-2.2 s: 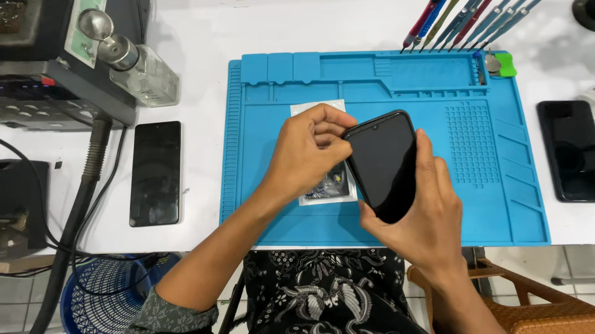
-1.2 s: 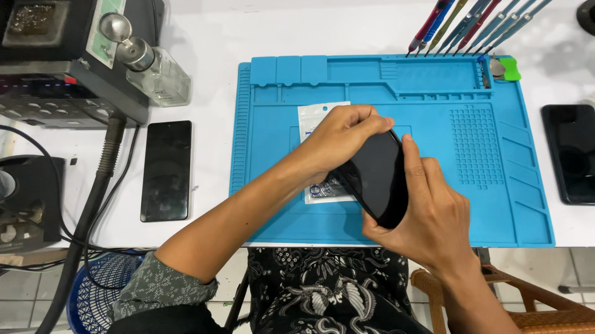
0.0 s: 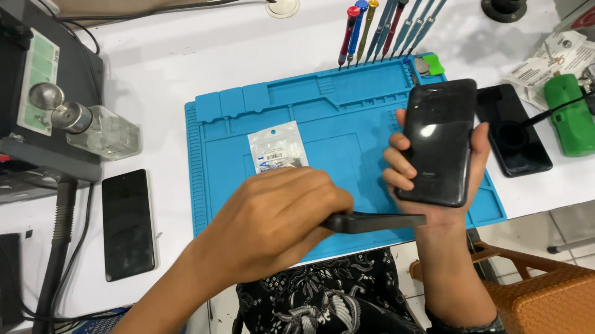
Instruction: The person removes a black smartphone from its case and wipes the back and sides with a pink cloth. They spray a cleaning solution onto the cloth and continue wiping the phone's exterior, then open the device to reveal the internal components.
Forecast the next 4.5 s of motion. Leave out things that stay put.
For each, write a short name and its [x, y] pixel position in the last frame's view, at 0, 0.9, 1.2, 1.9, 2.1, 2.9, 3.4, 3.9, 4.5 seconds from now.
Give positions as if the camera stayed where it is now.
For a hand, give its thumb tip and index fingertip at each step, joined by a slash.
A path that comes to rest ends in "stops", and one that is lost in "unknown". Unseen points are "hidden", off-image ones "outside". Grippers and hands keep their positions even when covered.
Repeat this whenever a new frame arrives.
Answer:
black smartphone: [437, 142] [454, 185] [367, 178] [354, 186] [352, 183] [341, 185] stops
black phone case: [363, 222] [405, 112] stops
blue silicone repair mat: [335, 160] [335, 160] [335, 160] [335, 160] [335, 160] [349, 157] [345, 164] stops
left hand: [337, 213]/[342, 216] [388, 166]/[414, 140] [336, 153]/[335, 127] [368, 176]/[350, 115] [360, 169]/[339, 124] [349, 166]/[335, 128] stops
right hand: [482, 130]/[400, 119] [509, 189]/[410, 147] [393, 165]/[348, 154] [367, 184]/[332, 178] [410, 195]/[392, 180] [483, 160]/[496, 153] [499, 230]/[507, 242] [486, 208]/[498, 213] [500, 228]/[504, 240]

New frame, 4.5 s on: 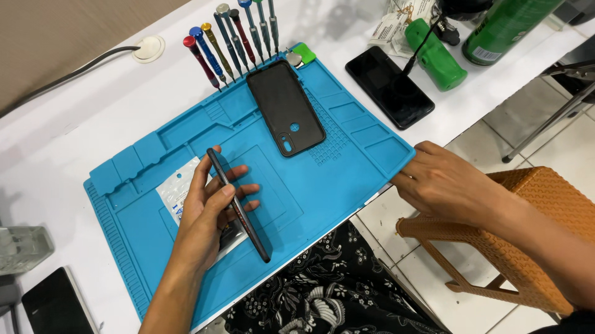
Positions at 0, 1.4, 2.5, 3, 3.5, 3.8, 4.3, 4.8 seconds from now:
black smartphone: [239, 205] [240, 207] [204, 228] [208, 232] [212, 235] stops
translucent pink plastic sheet: hidden [409, 198] [248, 203] [248, 223] [239, 224] [229, 216] [226, 204] [227, 217]
blue silicone repair mat: [242, 184] [229, 185] stops
left hand: [232, 190]/[219, 151] [233, 192]/[220, 154] [197, 200]/[178, 182] [207, 205]/[194, 183] [210, 207]/[198, 185] [203, 207]/[193, 184] [206, 209]/[198, 187] [202, 209]/[192, 187]
right hand: [402, 182]/[410, 191] [414, 202]/[415, 187] [261, 195]/[265, 200] [246, 227]/[261, 241] [249, 212]/[264, 227] [243, 205]/[255, 220] [241, 190]/[252, 208] [241, 203]/[254, 218]

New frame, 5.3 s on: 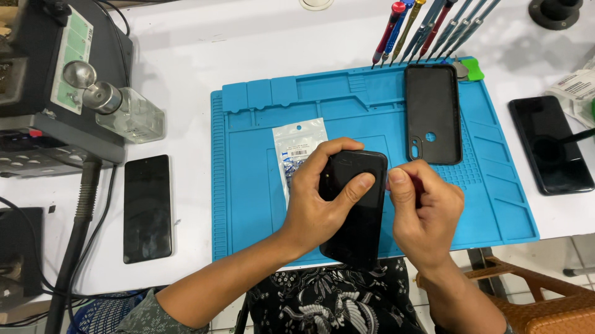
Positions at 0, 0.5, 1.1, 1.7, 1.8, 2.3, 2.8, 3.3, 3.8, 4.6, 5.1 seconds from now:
black smartphone: [354, 209] [355, 210] [355, 215] [357, 212] [361, 209] [343, 198] [339, 194] [336, 193] [330, 187] [328, 188] [325, 184]
translucent pink plastic sheet: [390, 183] [389, 189] [389, 187] [389, 184] [392, 182] [389, 233] [382, 226] [384, 236] [390, 249] [389, 262] [384, 259]
left hand: [370, 181]/[362, 155] [369, 179]/[360, 156] [368, 182]/[367, 157] [371, 181]/[373, 156] [374, 185]/[362, 132] [352, 156]/[340, 148] [348, 154]/[336, 147] [346, 150]/[332, 146] [337, 142]/[326, 140] [339, 143]/[327, 142] [336, 136]/[325, 133]
right hand: [397, 176]/[392, 197] [394, 179]/[389, 199] [393, 177]/[389, 199] [396, 171]/[396, 200] [399, 166]/[398, 198] [377, 203]/[381, 234] [370, 197]/[377, 230] [364, 210]/[385, 241] [358, 221]/[379, 245] [353, 234]/[374, 253] [355, 225]/[368, 257]

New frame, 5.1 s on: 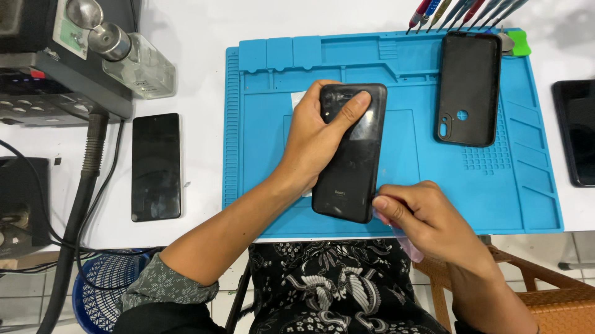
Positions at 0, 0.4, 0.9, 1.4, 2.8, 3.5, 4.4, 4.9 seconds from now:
black smartphone: [349, 153] [363, 128] [354, 142] [343, 150] [352, 153] [346, 150] [325, 153] [289, 144]
translucent pink plastic sheet: [403, 237] [418, 215] [415, 212] [395, 224] [405, 250] [405, 215] [405, 203] [379, 193]
green spray can: hidden hidden hidden hidden hidden outside outside [502, 258]
left hand: [368, 100]/[354, 97] [367, 96]/[362, 104] [323, 111]/[376, 96] [308, 124]/[373, 121] [325, 123]/[386, 127] [311, 142]/[360, 123] [285, 142]/[332, 110] [243, 139]/[297, 99]
right hand: [376, 199]/[385, 233] [401, 181]/[397, 208] [396, 180]/[396, 206] [381, 191]/[390, 226] [380, 209]/[395, 244] outside unknown

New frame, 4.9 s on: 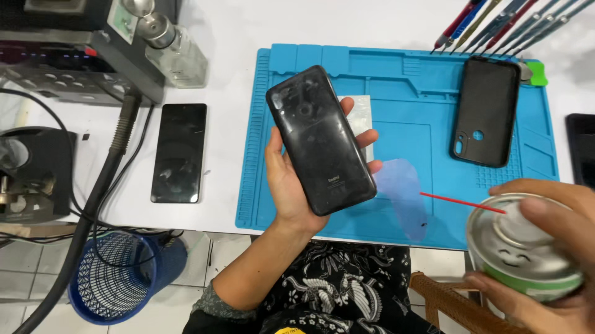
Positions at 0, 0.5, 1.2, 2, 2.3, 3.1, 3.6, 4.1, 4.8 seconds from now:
black smartphone: [321, 140] [322, 138] [321, 140] [322, 141] [327, 148] [337, 152] [327, 151] [318, 153] [315, 153]
translucent pink plastic sheet: [403, 195] [405, 203] [405, 202] [402, 209] [397, 218] [399, 233] [393, 232] [374, 237] [385, 235]
green spray can: [525, 255] [487, 264] [555, 252] [528, 209] stops
left hand: [279, 131]/[332, 100] [279, 133]/[336, 100] [278, 135]/[334, 101] [277, 136]/[338, 102] [290, 135]/[353, 115] [300, 136]/[366, 131] [288, 143]/[352, 127] [275, 158]/[341, 131] [271, 160]/[341, 133]
right hand: [477, 288]/[523, 198] [444, 271]/[456, 193] [537, 257]/[559, 189] [476, 271]/[476, 215] [387, 202]/[381, 224] [387, 211]/[384, 235] [387, 206]/[380, 231] [386, 209]/[367, 233] [377, 207]/[372, 234]

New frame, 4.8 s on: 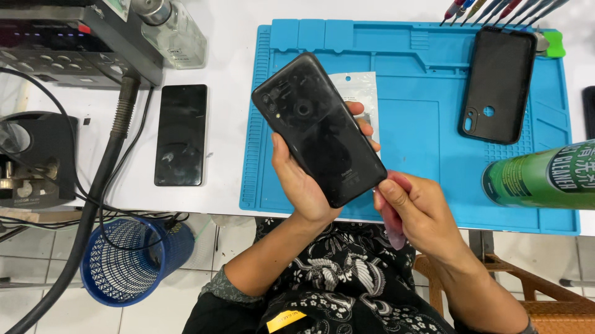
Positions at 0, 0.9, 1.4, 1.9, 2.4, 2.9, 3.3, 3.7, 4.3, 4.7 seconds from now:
translucent pink plastic sheet: [391, 213] [387, 213] [381, 211] [376, 217] [378, 227] [366, 231] [359, 239] [385, 227] [402, 219] [412, 214]
left hand: [274, 138]/[345, 108] [267, 151]/[326, 104] [274, 145]/[336, 109] [271, 147]/[337, 111] [279, 141]/[343, 107] [280, 143]/[344, 112] [276, 145]/[339, 112] [288, 158]/[340, 107] [322, 159]/[312, 107] [323, 151]/[312, 102]
right hand: [383, 185]/[378, 213] [385, 197]/[363, 211] [376, 189]/[366, 209] [368, 194]/[361, 217] [365, 203]/[361, 227] [354, 207]/[352, 232] [352, 214]/[344, 239] [373, 211]/[369, 229] [383, 192]/[396, 215] [388, 186]/[404, 211]

